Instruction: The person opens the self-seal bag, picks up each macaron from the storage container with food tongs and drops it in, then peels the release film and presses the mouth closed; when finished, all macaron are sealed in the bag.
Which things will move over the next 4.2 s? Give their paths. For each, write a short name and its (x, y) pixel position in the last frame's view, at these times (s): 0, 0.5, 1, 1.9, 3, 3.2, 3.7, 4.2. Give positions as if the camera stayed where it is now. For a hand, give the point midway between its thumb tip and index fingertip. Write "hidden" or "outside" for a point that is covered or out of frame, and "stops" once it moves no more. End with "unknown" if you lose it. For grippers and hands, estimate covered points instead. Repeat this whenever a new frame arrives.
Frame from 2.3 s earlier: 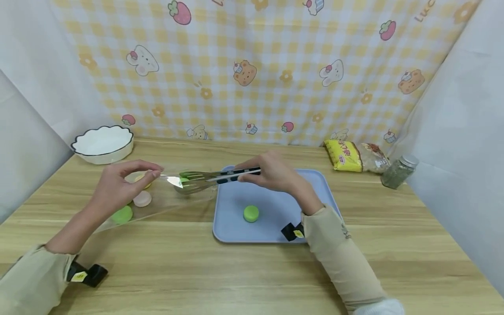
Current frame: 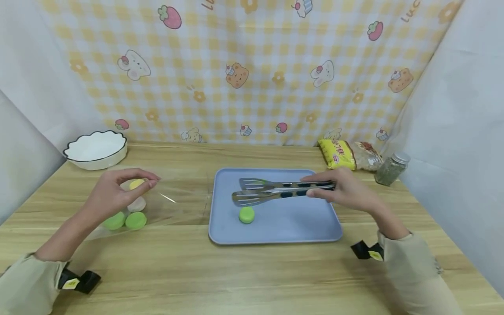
metal food tongs: (282, 190) (290, 199) (288, 202) (284, 188) (218, 185) (211, 185) (188, 183) (183, 178)
green macaron: (247, 214) (247, 214) (247, 214) (243, 191) (184, 190) (178, 190) (157, 186) (153, 186)
right hand: (302, 189) (310, 197) (308, 201) (305, 188) (234, 182) (228, 182) (202, 182) (195, 177)

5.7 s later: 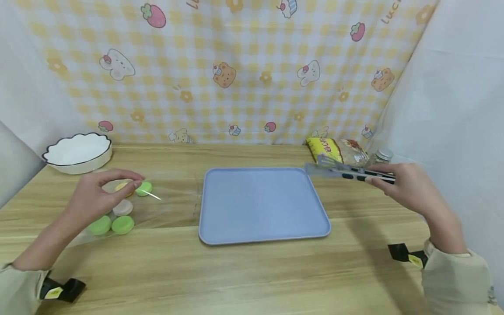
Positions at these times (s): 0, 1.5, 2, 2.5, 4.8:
metal food tongs: (352, 172) (348, 202) (351, 206) stops
clear self-seal bag: (140, 206) (141, 206) (140, 206) (139, 207) (142, 175)
left hand: (135, 183) (137, 186) (136, 184) (137, 186) (69, 127)
right hand: (366, 175) (361, 217) (293, 207) (133, 254) (173, 192)

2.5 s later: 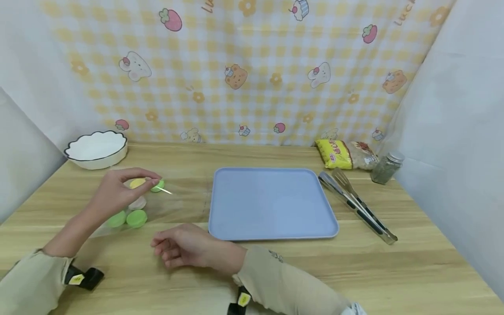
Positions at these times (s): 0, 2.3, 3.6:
clear self-seal bag: (154, 202) (159, 171) (232, 218)
left hand: (152, 182) (94, 124) (199, 170)
right hand: (147, 246) (188, 188) unknown

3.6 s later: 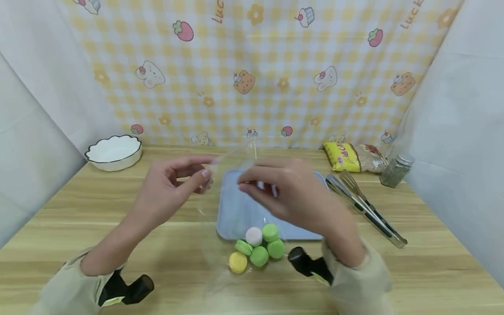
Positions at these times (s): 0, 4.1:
clear self-seal bag: (239, 214) (229, 230)

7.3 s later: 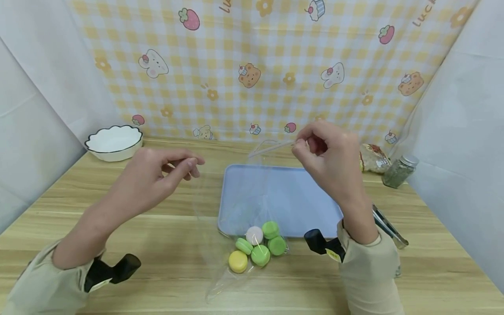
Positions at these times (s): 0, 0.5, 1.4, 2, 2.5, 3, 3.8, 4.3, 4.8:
thin release film strip: (272, 148) (280, 145) (288, 141) (294, 139) (303, 137) (312, 137) (327, 135) (337, 136) (347, 137)
left hand: (195, 163) (193, 162) (186, 154) stops
right hand: (303, 143) (314, 138) (327, 133) (338, 129) (348, 127) (359, 125) (380, 123) (391, 123) (408, 123)

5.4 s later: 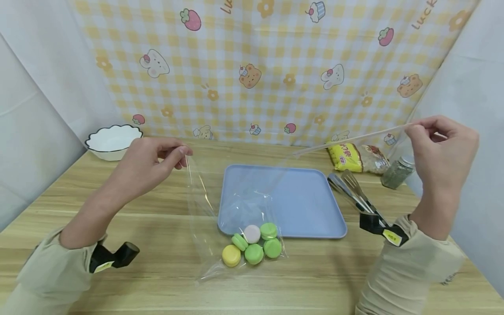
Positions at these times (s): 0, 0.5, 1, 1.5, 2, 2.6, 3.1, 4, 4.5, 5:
clear self-seal bag: (235, 210) (235, 210) (232, 210) (233, 210) (233, 210) (232, 210) (233, 209) (237, 197) (243, 199) (246, 200)
thin release film strip: (351, 139) (358, 140) (369, 152) (378, 162) hidden hidden hidden hidden hidden hidden
right hand: (417, 126) (432, 127) unknown

